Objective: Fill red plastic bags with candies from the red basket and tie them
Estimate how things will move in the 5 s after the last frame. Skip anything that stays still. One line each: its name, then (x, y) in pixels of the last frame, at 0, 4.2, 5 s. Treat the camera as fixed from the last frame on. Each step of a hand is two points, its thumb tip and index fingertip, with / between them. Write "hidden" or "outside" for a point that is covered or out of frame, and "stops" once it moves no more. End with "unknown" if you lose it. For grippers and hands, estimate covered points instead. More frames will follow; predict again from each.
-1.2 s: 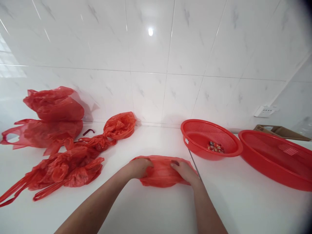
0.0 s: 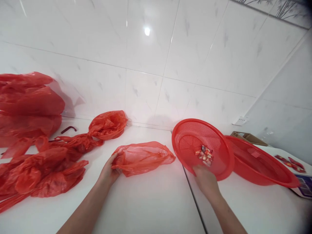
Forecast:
red plastic bag: (142, 159) (149, 164) (144, 164)
red plastic basket: (202, 149) hidden (207, 172)
bunch of wrapped candies: (205, 155) (146, 160) (142, 158)
left hand: (120, 154)/(121, 153) (126, 158)/(128, 155) (123, 157)/(124, 155)

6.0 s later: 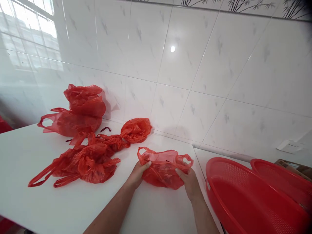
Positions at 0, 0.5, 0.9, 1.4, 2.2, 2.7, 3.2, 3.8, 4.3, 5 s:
red plastic bag: (163, 170) (168, 185) (173, 193) (168, 205) (171, 202) (170, 204) (172, 199) (170, 179) (169, 185) (167, 187)
left hand: (151, 162)/(153, 158) (150, 162)/(152, 160) (156, 165)/(158, 169) (167, 174)/(163, 177) (164, 174)/(165, 175) (166, 177)/(164, 179) (165, 177)/(165, 179) (149, 161)/(148, 164) (171, 195)/(163, 162) (170, 182)/(162, 178)
right hand: (177, 167)/(178, 159) (191, 169)/(186, 160) (195, 171)/(196, 174) (162, 186)/(163, 171) (175, 176)/(172, 174) (170, 180)/(171, 173) (181, 171)/(176, 168) (189, 175)/(185, 171) (167, 179)/(173, 163) (165, 180)/(166, 172)

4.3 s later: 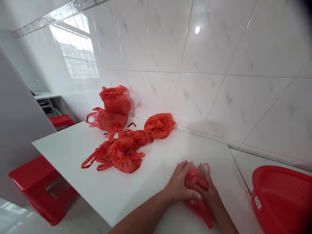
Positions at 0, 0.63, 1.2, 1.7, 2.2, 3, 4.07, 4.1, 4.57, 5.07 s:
red plastic bag: (199, 190) (196, 191) (196, 191) (195, 191) (192, 181) (170, 163) (141, 132) (141, 132) (141, 137) (143, 144)
red plastic bag with long handle: hidden hidden hidden hidden hidden hidden (160, 121) (160, 121) (164, 113) (203, 167)
left hand: (202, 202)/(190, 162) (199, 186)/(190, 179) (193, 181)/(186, 184) (188, 178)/(186, 182) (202, 195)/(189, 165) (172, 157)/(171, 156) (153, 127)/(153, 124) (153, 127)/(153, 124) (157, 114)/(156, 115) (186, 172)/(195, 173)
right hand: (195, 182)/(202, 165) (194, 182)/(194, 174) (194, 183)/(192, 178) (195, 183)/(194, 172) (188, 185)/(186, 176) (189, 183)/(194, 168) (191, 180)/(188, 178) (192, 180)/(189, 179) (192, 180)/(188, 178) (199, 177)/(201, 165)

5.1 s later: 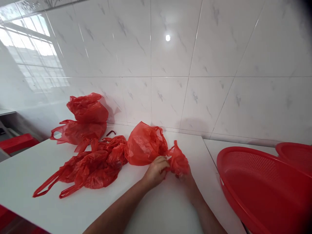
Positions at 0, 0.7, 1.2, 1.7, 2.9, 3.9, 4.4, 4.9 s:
red plastic bag with long handle: (178, 161) (187, 158) (195, 170) (178, 168) (171, 166) (173, 176) (176, 176) (173, 180)
puffy red plastic bag: (145, 144) (137, 141) (134, 136) stops
left hand: (164, 170)/(171, 169) (152, 155)/(155, 145) (156, 153)/(157, 149) (166, 168)/(166, 172) (165, 167)/(163, 169) (166, 158)/(165, 160) (166, 165)/(168, 160) (162, 171)/(168, 167)
right hand: (176, 171)/(178, 160) (195, 168)/(196, 162) (208, 159)/(199, 158) (201, 164)/(201, 163) (194, 170)/(195, 170) (176, 176)/(174, 174) (183, 187)/(175, 173) (188, 177)/(179, 169)

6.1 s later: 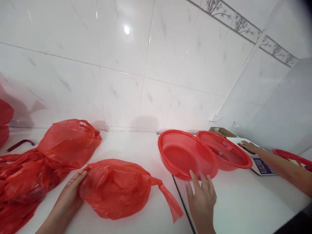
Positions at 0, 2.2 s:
red plastic basket: (225, 151) (243, 211)
red plastic bag with long handle: (117, 189) (124, 177)
bunch of wrapped candies: (222, 155) (231, 211)
right hand: (188, 182)/(191, 172) (214, 216)/(213, 205)

